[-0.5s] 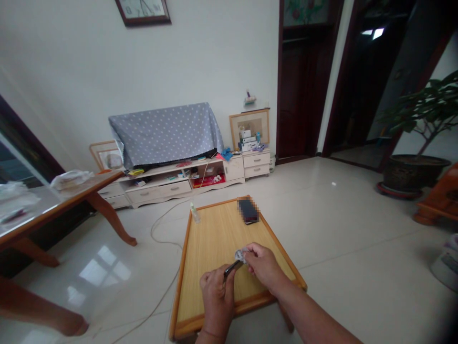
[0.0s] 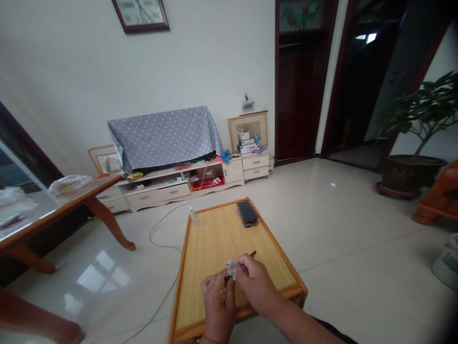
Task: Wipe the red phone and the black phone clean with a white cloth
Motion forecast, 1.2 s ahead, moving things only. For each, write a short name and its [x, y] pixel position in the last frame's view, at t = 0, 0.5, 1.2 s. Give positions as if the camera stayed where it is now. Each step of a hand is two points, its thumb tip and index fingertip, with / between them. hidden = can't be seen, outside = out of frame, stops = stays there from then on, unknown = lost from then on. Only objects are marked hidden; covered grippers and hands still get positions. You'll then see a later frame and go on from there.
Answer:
small white cloth: [231, 269] [249, 251] [253, 259]
left hand: [233, 278]/[235, 273] [231, 273]/[232, 271] [232, 269]/[220, 257]
right hand: [237, 265]/[237, 269] [254, 250]/[253, 254] [246, 259]/[250, 265]

